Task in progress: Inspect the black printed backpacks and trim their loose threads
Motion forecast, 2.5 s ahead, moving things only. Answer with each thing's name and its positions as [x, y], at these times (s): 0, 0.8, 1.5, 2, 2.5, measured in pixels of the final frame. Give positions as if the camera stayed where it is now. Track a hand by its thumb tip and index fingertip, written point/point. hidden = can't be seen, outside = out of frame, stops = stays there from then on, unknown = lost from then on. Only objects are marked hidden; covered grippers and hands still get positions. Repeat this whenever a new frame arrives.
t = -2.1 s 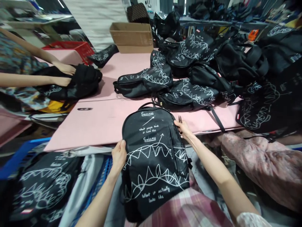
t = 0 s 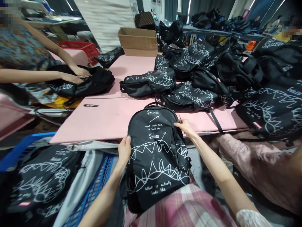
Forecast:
black backpack with white Success print: [157, 156] [157, 156] [156, 157] [154, 158] [153, 161]
small black thread snips: [181, 121] [184, 122] [183, 121] [187, 119] [185, 116]
left hand: [129, 137]/[132, 137] [129, 138]/[132, 136] [126, 138]/[132, 137] [125, 133]/[129, 131] [123, 133]/[127, 129]
right hand: [176, 124]/[179, 125] [178, 127]/[181, 127] [177, 118]/[183, 123] [177, 119]/[182, 122] [176, 117]/[176, 116]

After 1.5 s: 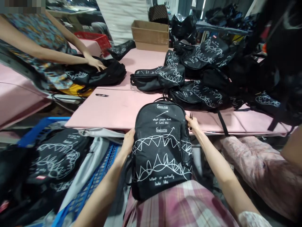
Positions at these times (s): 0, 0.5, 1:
small black thread snips: [191, 118] [196, 117] [194, 113]
left hand: [135, 129]/[140, 129] [135, 123]/[138, 122] [134, 123]/[137, 120]
right hand: [185, 115]/[190, 121] [186, 116]/[190, 119] [185, 113]/[185, 113]

